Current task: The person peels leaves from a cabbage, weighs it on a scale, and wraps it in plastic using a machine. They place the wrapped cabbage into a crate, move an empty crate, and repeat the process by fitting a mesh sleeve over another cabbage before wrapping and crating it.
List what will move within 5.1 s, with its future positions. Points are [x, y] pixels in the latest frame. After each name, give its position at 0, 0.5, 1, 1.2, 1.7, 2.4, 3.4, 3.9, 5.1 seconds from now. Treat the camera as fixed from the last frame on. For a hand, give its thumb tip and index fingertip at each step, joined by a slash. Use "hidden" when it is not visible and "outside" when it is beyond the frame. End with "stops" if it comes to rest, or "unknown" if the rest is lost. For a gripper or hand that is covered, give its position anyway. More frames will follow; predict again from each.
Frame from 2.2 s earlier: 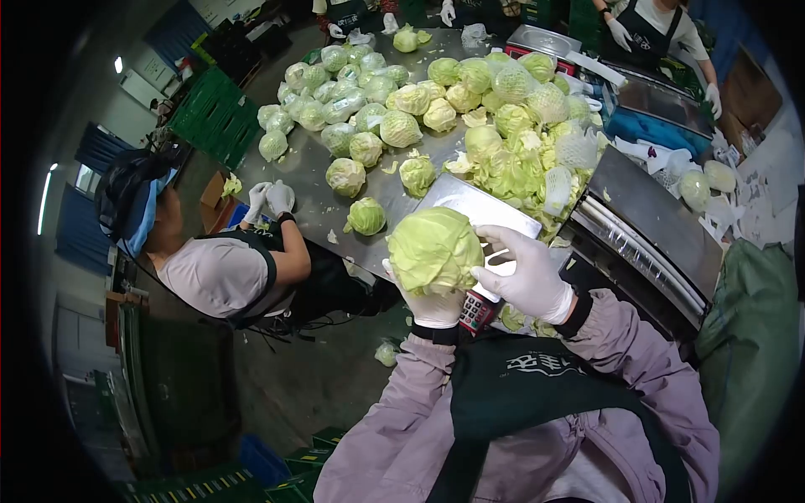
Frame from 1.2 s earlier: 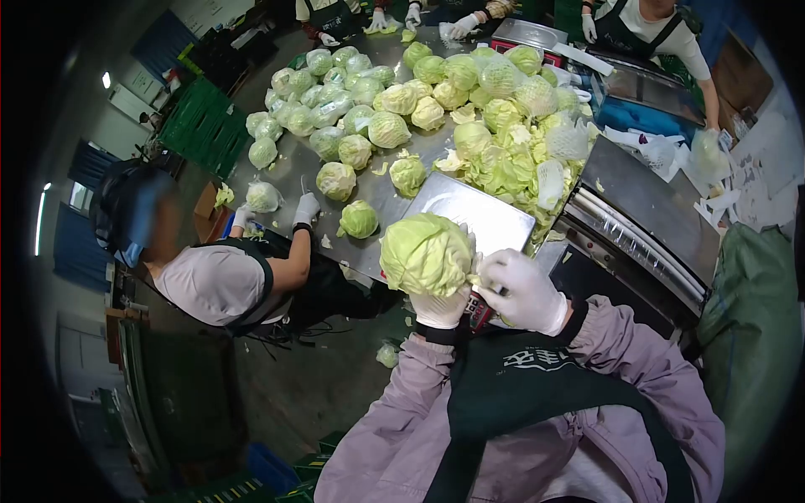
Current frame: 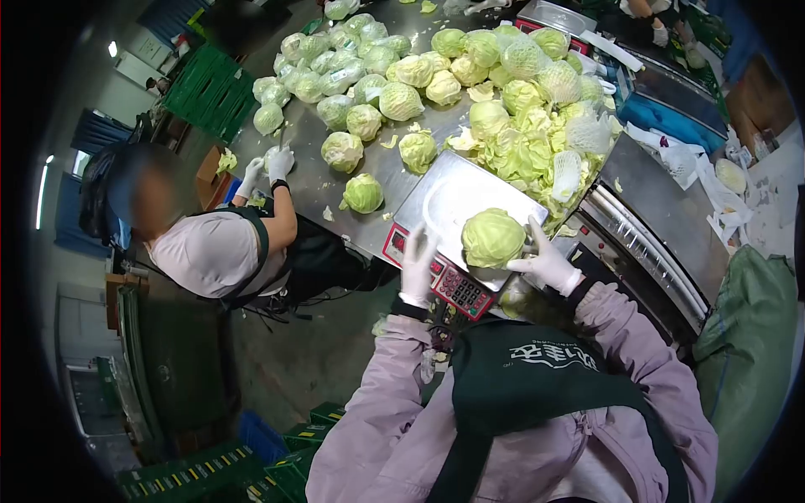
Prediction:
large green cabbage: [493, 239] [492, 239] [664, 206] [702, 213] [703, 222] [703, 222] [679, 291] [643, 318] [576, 336]
clear plastic film: hidden hidden hidden hidden [681, 247] [685, 281] [663, 292] [628, 319] [568, 334]
left hand: [434, 241]/[424, 224] [438, 236]/[433, 226] [670, 203]/[653, 172] [713, 206]/[700, 188] [665, 214]/[669, 187] [650, 242]/[649, 247] [641, 303]/[626, 316] [601, 286]/[595, 311] [554, 335]/[551, 334]
right hand: [509, 266]/[530, 219] [514, 236]/[514, 214] [681, 219]/[675, 209] [712, 220]/[701, 220] [704, 275]/[703, 264] [707, 334]/[704, 341] [682, 322]/[663, 335] [661, 357]/[640, 352] [569, 359]/[564, 359]

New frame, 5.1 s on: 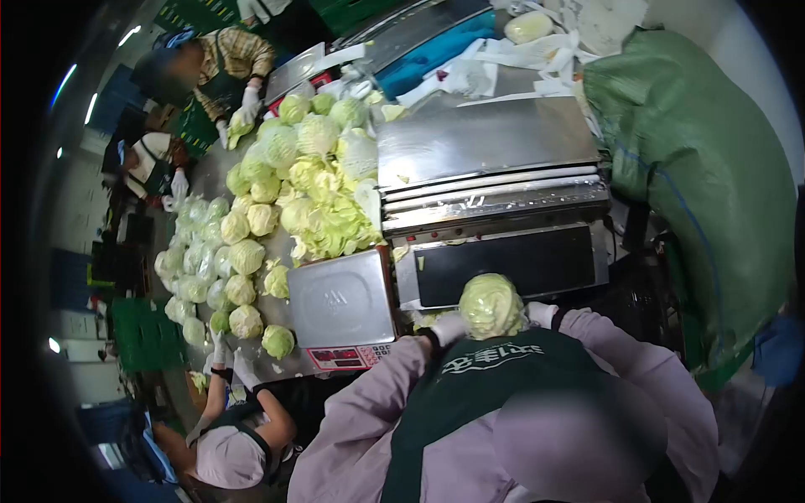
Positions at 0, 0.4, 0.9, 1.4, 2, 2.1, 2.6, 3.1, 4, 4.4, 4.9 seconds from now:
large green cabbage: [492, 308] [513, 332] [547, 358] [638, 323] [580, 321] [581, 320] hidden hidden hidden hidden hidden
pale yellow cabbage: [299, 216] [299, 216] [299, 216] [299, 216] [299, 216] [299, 216] [299, 216] [296, 219] [299, 249] [354, 272] [341, 297]
clear plastic film: [492, 308] [517, 325] [539, 356] [627, 325] [575, 324] [577, 322] hidden hidden hidden hidden hidden
left hand: [473, 324]/[473, 324] [496, 301]/[494, 296] [540, 311]/[548, 310] [582, 306]/[572, 284] [531, 307]/[521, 297] [519, 308]/[512, 298] [409, 320]/[406, 309] [271, 241]/[273, 246] [261, 249]/[262, 250] [300, 294]/[322, 268] [305, 318]/[304, 304]
right hand: [515, 322]/[513, 324] [506, 308]/[484, 317] [555, 303]/[537, 296] [647, 334]/[632, 316] [567, 317]/[575, 320] [560, 319]/[566, 318] [573, 312]/[577, 319] [520, 302]/[514, 303] [468, 277]/[465, 273] [340, 302]/[315, 272] [345, 234]/[334, 199]

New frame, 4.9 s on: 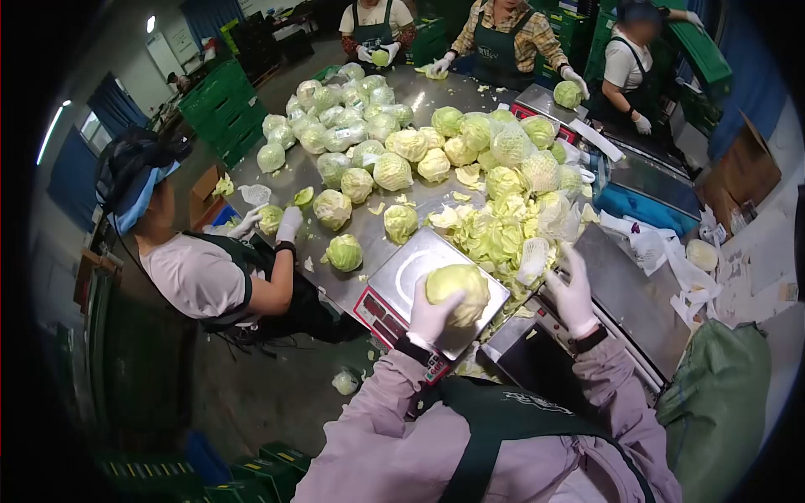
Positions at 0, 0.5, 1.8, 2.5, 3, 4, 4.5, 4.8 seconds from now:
white foam mesh sleeve: hidden hidden hidden hidden [649, 286] [590, 231] [553, 351] [558, 390]
left hand: [448, 288]/[446, 274] [474, 314]/[438, 275] [467, 312]/[434, 277] [461, 303]/[437, 264] [523, 294]/[524, 274] [573, 296]/[565, 270] [546, 350]/[557, 341] [524, 352]/[525, 328]
right hand: [547, 276]/[564, 248] [518, 357]/[516, 341] [505, 373]/[501, 363] [593, 222]/[591, 219] [671, 295]/[670, 295] [619, 288]/[624, 282] [594, 300]/[593, 277] [520, 347]/[520, 338]

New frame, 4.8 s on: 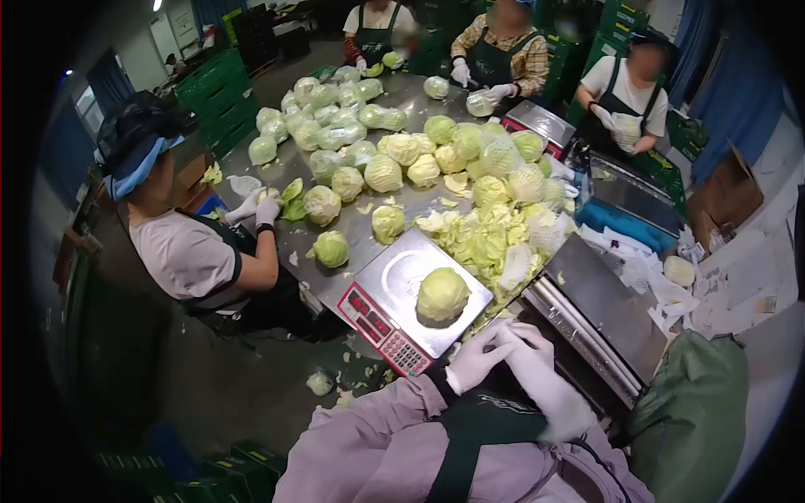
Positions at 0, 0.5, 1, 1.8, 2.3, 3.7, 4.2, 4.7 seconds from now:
pale yellow cabbage: [443, 296] [443, 296] [448, 292] [495, 357] [585, 347] [427, 291] [449, 281] [449, 281]
white foam mesh sleeve: [543, 384] [528, 334] [450, 302] [493, 364] [586, 343] [426, 295] [451, 284] [451, 284]
left hand: [512, 346]/[511, 323] [455, 314]/[470, 315] [419, 297]/[414, 290] [466, 315]/[485, 308] [552, 300]/[550, 297] [393, 201]/[382, 210] [394, 240]/[385, 215] [374, 258]/[369, 216]
right hand: [506, 341]/[507, 333] [487, 347]/[477, 336] [465, 294]/[463, 283] [521, 345]/[508, 341] [611, 364]/[595, 329] [446, 293]/[447, 290] [594, 292]/[586, 287] [657, 314]/[657, 311]

